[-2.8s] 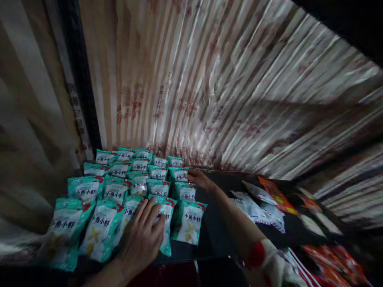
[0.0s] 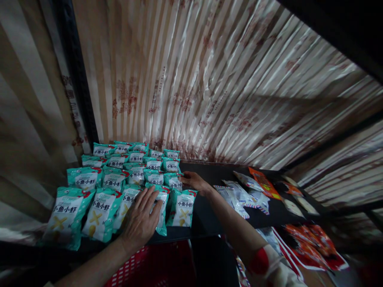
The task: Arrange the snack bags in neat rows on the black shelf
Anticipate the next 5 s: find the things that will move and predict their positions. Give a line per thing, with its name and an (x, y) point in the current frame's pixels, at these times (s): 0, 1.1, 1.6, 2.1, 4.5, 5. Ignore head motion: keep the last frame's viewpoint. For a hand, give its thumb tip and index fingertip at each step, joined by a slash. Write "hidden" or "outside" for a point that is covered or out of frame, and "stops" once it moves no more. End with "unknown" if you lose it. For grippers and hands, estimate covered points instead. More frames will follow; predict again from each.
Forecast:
left hand: (158, 210)/(163, 203) (157, 212)/(163, 207) (158, 214)/(163, 206) (160, 229)/(170, 218) (176, 235)/(184, 221) (175, 230)/(182, 220)
right hand: (178, 179)/(180, 180) (182, 219)/(187, 207) (184, 216)/(187, 203) (182, 217)/(183, 203) (189, 160)/(176, 164) (162, 148)/(159, 149)

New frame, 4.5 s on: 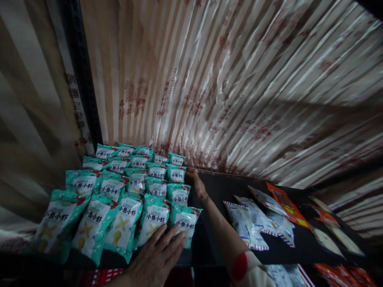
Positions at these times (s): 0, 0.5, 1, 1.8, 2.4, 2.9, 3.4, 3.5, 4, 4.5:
left hand: (175, 263)/(186, 246) (175, 256)/(183, 244) (177, 245)/(182, 235) (179, 246)/(184, 238) (179, 246)/(185, 239) (177, 248)/(183, 241) stops
right hand: (196, 170)/(182, 173) (167, 154)/(164, 155) (157, 156)/(156, 158) (155, 156)/(157, 159) (155, 155)/(154, 156) (163, 148)/(163, 147) (187, 159)/(181, 167) stops

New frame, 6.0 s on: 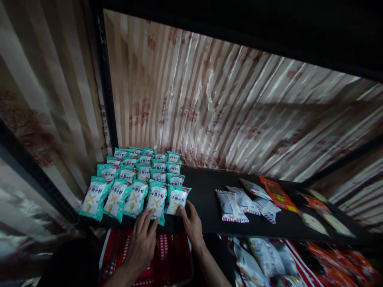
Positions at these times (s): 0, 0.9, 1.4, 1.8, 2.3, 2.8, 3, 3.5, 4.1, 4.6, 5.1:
left hand: (150, 232)/(159, 219) (158, 238)/(165, 224) (159, 237)/(164, 222) (154, 245)/(163, 229) (159, 241)/(166, 226) (160, 241)/(164, 225) (160, 240)/(165, 224) (162, 239)/(167, 225) (161, 239)/(166, 225) (159, 239)/(165, 224) (162, 238)/(172, 223)

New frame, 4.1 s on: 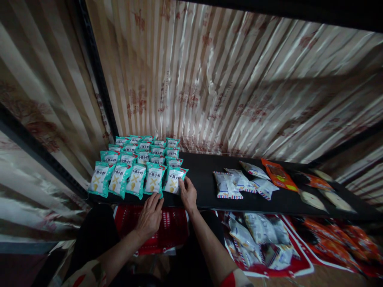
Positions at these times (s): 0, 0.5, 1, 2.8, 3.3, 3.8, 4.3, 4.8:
left hand: (159, 211)/(164, 200) (157, 211)/(163, 199) (160, 210)/(169, 198) (168, 199)/(174, 188) stops
right hand: (181, 180)/(181, 177) (180, 180)/(179, 178) (178, 185)/(180, 176) (185, 171)/(181, 165) (186, 169)/(180, 163) (188, 162)/(178, 159) (191, 156)/(182, 155) (191, 154)/(183, 154)

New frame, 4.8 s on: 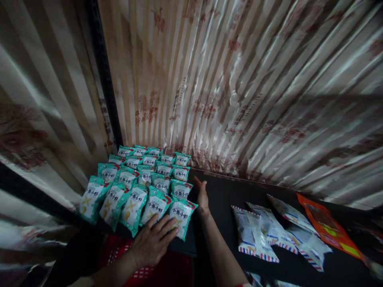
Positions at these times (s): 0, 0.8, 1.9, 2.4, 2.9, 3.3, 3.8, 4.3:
left hand: (169, 244)/(179, 231) (130, 258)/(136, 236) (145, 258)/(155, 238) (159, 263)/(169, 244) (162, 259)/(174, 242) (178, 246)/(187, 230) (178, 242)/(188, 226) (181, 251)/(193, 235)
right hand: (205, 182)/(194, 177) (169, 264)/(172, 237) (177, 252)/(186, 231) (181, 241)/(189, 223) (183, 239)/(188, 222) (198, 220)/(194, 206) (194, 216)/(183, 209) (207, 226)/(205, 212)

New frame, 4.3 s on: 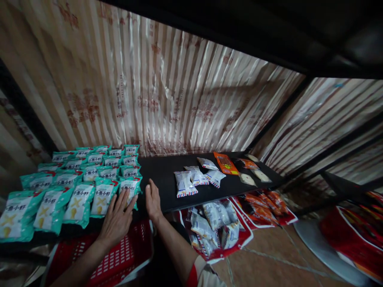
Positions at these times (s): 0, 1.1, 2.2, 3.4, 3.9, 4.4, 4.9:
white snack bag with striped edges: (185, 183) (190, 204) (269, 259) (216, 209) (196, 217) (202, 204) (198, 194)
left hand: (131, 211)/(138, 195) (189, 233)/(184, 227) (305, 286)/(271, 260) (217, 214)/(212, 210) (203, 228)/(194, 225) (207, 207)/(200, 204) (198, 194)/(195, 194)
right hand: (149, 186)/(150, 179) (209, 217)/(205, 210) (304, 261)/(280, 251) (233, 206)/(223, 201) (205, 208)/(196, 207) (210, 196)/(202, 194) (204, 186)/(197, 183)

